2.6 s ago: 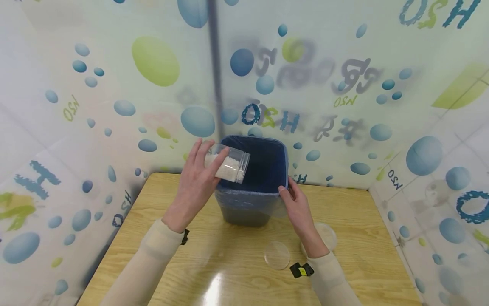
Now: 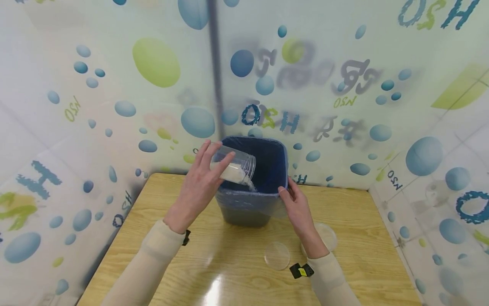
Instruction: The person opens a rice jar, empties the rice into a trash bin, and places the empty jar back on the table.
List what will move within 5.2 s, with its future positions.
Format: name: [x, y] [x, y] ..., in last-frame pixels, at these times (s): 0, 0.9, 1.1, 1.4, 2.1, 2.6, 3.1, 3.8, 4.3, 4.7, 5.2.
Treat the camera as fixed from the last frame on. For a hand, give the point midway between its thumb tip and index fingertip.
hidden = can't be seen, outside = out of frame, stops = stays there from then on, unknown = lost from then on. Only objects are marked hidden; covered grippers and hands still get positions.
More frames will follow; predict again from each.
clear plastic rice jar: [234, 165] [238, 165] [238, 165] [238, 165] [238, 163] [240, 165] [241, 166] [240, 166] [242, 170] [239, 165] [231, 161]

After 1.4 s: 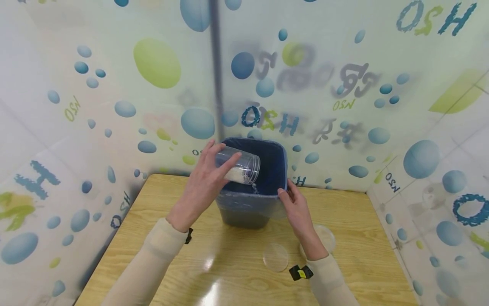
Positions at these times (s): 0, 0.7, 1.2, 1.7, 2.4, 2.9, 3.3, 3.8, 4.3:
clear plastic rice jar: [238, 166] [238, 165] [240, 166] [241, 167] [240, 168] [242, 171] [239, 166] [231, 162] [220, 169]
left hand: [230, 167] [229, 167] [232, 167] [229, 166] [230, 167] [230, 169] [229, 168] [222, 166] [210, 171]

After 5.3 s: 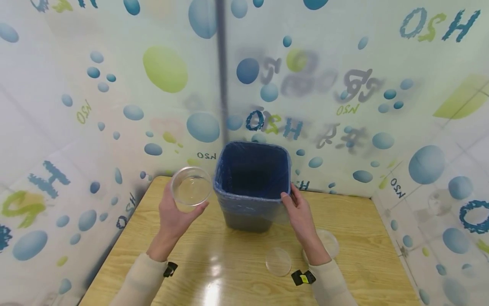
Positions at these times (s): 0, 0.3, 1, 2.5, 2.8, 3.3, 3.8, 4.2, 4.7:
clear plastic rice jar: [189, 190] [180, 192] [177, 199] [181, 220] stops
left hand: [188, 188] [183, 189] [179, 203] [178, 224] [177, 224] [168, 216] [178, 205] [190, 202] [197, 200]

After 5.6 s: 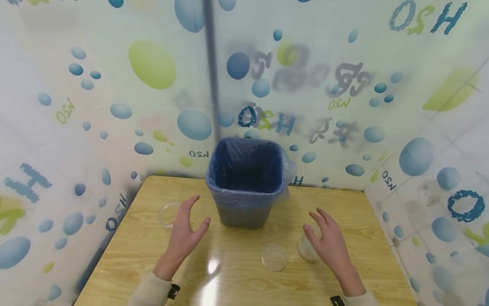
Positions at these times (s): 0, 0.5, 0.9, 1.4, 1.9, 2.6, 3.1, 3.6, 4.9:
clear plastic rice jar: [313, 245] [313, 245] [312, 242] [306, 238] [294, 235] [275, 232] [269, 230] [264, 231] [255, 226]
clear plastic jar lid: [318, 240] [318, 240] [317, 236] [315, 232] [310, 229] [295, 224] [286, 223] [280, 226] [269, 221]
left hand: [198, 208] [203, 214] [207, 216] [210, 219] [223, 226] [254, 235] [262, 236] [262, 233] [253, 225]
right hand: [303, 220] [301, 231] [303, 233] [302, 225] [297, 219] [285, 215] [274, 216] [268, 218] [264, 208]

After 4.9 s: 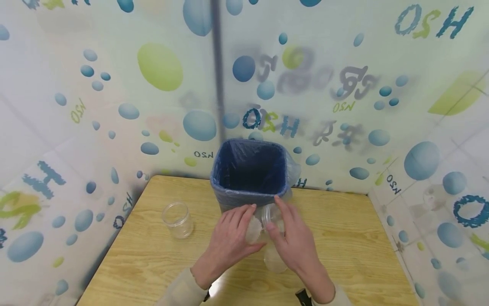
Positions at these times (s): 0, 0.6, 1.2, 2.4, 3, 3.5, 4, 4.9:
clear plastic jar lid: [272, 220] [273, 221] [274, 223] [268, 229] [266, 224] stops
right hand: [267, 208] [264, 212] [265, 215] [261, 230] [265, 214] [257, 217] [257, 225] [258, 220]

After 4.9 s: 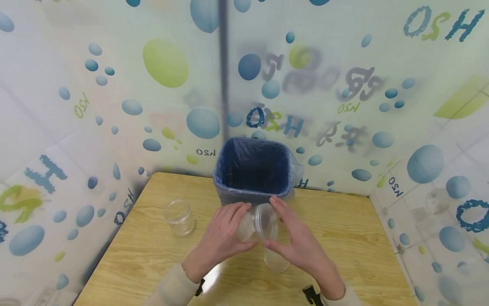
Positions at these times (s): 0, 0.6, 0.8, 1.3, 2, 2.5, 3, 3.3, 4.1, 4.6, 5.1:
clear plastic rice jar: [251, 225] [252, 226] [252, 225] [251, 226] [252, 225] [251, 226] [250, 224] [251, 223] [246, 218] [243, 217] [242, 216]
clear plastic jar lid: [266, 223] [269, 223] [269, 223] [267, 225] [270, 223] [269, 222] [273, 221] [291, 220] [298, 240] [299, 254] [302, 256]
left hand: [249, 224] [251, 226] [250, 226] [250, 226] [251, 225] [250, 225] [247, 225] [246, 223] [239, 220] stops
right hand: [262, 220] [260, 218] [259, 220] [260, 226] [263, 213] [260, 218] [267, 219] [283, 217] [290, 237] [291, 251] [292, 255]

